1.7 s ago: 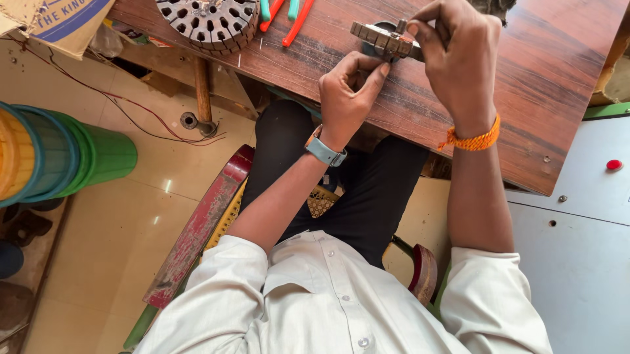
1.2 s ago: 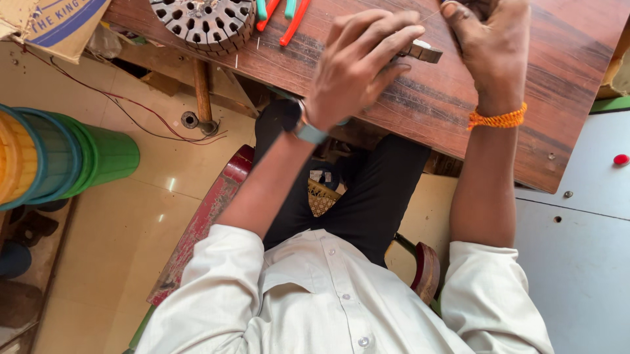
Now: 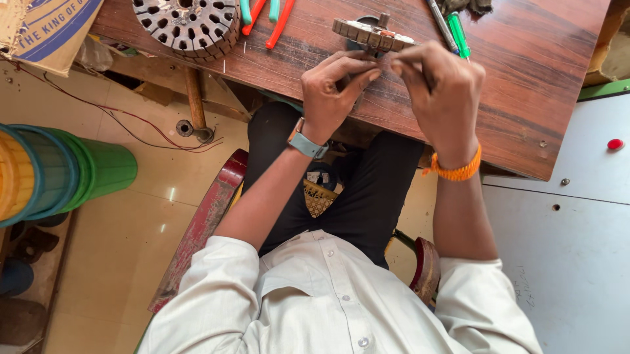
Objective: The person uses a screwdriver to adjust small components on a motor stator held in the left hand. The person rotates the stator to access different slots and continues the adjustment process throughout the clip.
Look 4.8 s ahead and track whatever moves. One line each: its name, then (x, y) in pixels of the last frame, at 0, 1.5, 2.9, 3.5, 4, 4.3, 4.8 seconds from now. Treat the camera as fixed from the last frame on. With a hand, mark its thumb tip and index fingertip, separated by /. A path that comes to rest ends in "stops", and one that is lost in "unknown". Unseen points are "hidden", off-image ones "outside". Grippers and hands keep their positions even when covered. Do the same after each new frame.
slotted metal stator with white insulation and copper coil: (374, 35) (393, 49) (378, 46) (390, 50) (389, 52) (381, 49) (374, 48)
thin copper winding wire: hidden hidden hidden (415, 58) (404, 51) (397, 47) (385, 41)
left hand: (377, 71)/(375, 64) (387, 59)/(402, 32) (376, 61)/(371, 53) (390, 60)/(399, 31) (373, 81)/(394, 67) (381, 88)/(376, 77) (372, 66)/(366, 73)
right hand: (398, 60)/(403, 62) (397, 77)/(395, 72) unknown

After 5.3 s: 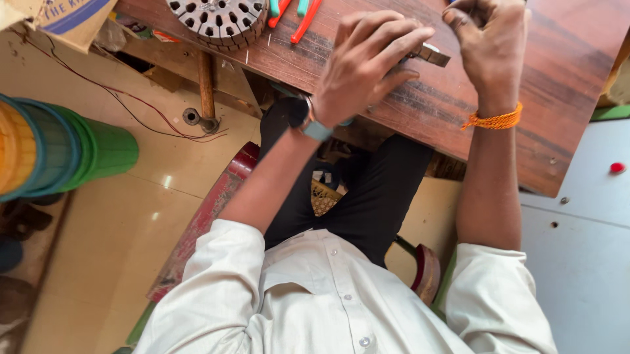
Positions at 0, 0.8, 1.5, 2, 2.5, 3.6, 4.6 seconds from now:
thin copper winding wire: (437, 22) (426, 33) (415, 45) (419, 26) (453, 45) hidden hidden
left hand: (410, 70)/(417, 36) (403, 73)/(425, 46) (396, 75)/(397, 69) (395, 60)/(394, 59) (413, 67)/(425, 37) (394, 83)/(392, 76) (422, 71)/(434, 34)
right hand: (443, 3)/(443, 3) (406, 92)/(403, 87) (426, 44)/(432, 46) (428, 13)/(431, 18) (463, 35)/(469, 35) (428, 81)/(433, 83) unknown

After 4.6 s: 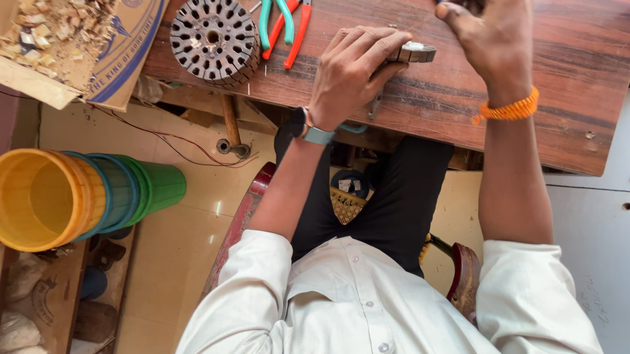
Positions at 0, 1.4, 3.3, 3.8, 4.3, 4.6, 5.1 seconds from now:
slotted metal stator with white insulation and copper coil: (399, 51) (395, 54) (387, 47) (393, 51) (395, 49) (388, 49) (382, 48)
thin copper winding wire: hidden (396, 72) hidden (428, 47) (404, 94) (392, 118) (392, 41)
left hand: (405, 66)/(405, 29) (392, 67)/(401, 39) (392, 72)/(385, 59) (390, 67)/(400, 29) (385, 68)/(403, 42) (391, 99)/(392, 88) (379, 74)/(377, 76)

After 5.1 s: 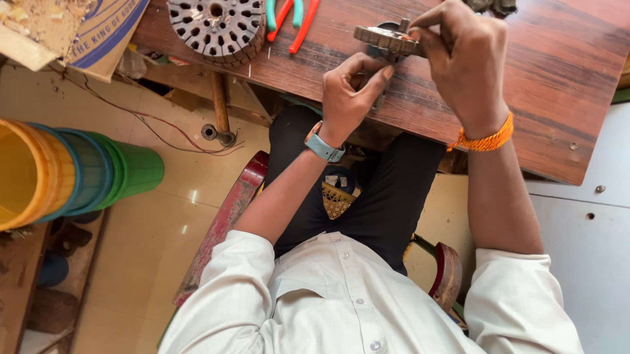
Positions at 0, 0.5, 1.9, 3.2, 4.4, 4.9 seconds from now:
thin copper winding wire: (408, 34) (419, 13) hidden (415, 12) (424, 59) (414, 56)
left hand: (389, 68)/(386, 70) (399, 61)/(394, 48) (398, 76)/(389, 72) (393, 62)/(384, 57) (408, 64)/(424, 28) (395, 83)/(413, 71)
right hand: (421, 24)/(420, 29) outside (426, 92)/(429, 91) outside (430, 67)/(432, 65) (397, 110)/(402, 108)

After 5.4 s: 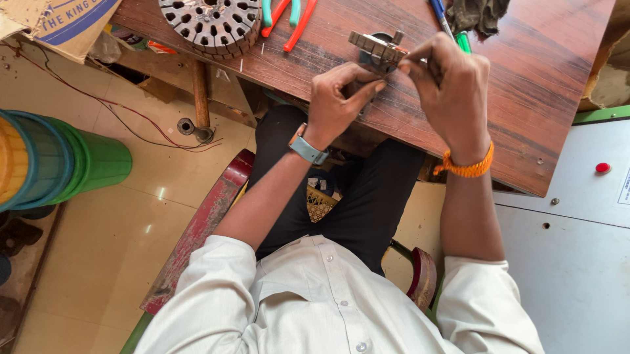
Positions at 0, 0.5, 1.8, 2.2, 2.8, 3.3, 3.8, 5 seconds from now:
slotted metal stator with white insulation and copper coil: (386, 51) (393, 51) (398, 55) (392, 53) (389, 51) (399, 57) (397, 56) (385, 50)
thin copper winding wire: (399, 61) (407, 32) hidden hidden (400, 37) (435, 33) hidden (393, 36)
left hand: (382, 83)/(378, 78) (389, 66)/(387, 64) (392, 80)/(416, 58) (390, 80)/(381, 78) (381, 70)/(375, 69) (394, 73)/(412, 37) (389, 72)/(410, 38) (375, 76)/(369, 74)
right hand: (405, 62)/(416, 62) (413, 19)/(418, 23) (387, 100)/(391, 97) (412, 95)/(416, 96) (413, 26)/(415, 25) (449, 20)/(453, 22) (394, 88)/(396, 88) (405, 28)/(412, 29)

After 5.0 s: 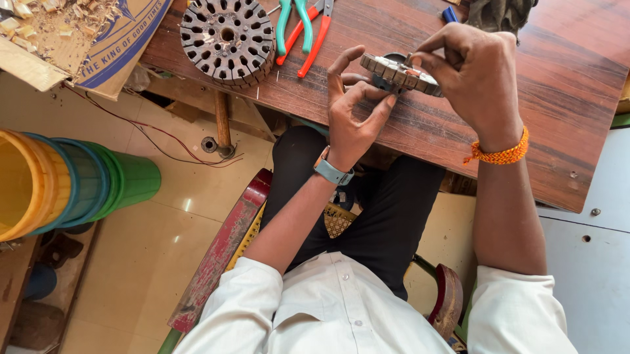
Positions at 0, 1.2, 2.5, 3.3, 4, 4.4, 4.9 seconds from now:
slotted metal stator with white insulation and copper coil: (402, 75) (417, 79) (402, 76) (416, 80) (412, 81) (412, 79) (404, 77)
thin copper winding wire: (409, 60) (426, 91) (413, 69) (460, 65) (415, 97) hidden hidden
left hand: (392, 100)/(385, 98) (412, 93)/(424, 63) (398, 101)/(391, 100) (412, 96)/(439, 53) (410, 95)/(435, 66) (400, 110)/(424, 100) (392, 105)/(385, 99)
right hand: (422, 52)/(428, 53) (437, 95)/(443, 93) (425, 61)/(430, 64) (472, 55)/(474, 56) (421, 104)/(426, 104) (397, 134)/(402, 131) (432, 105)/(434, 108)

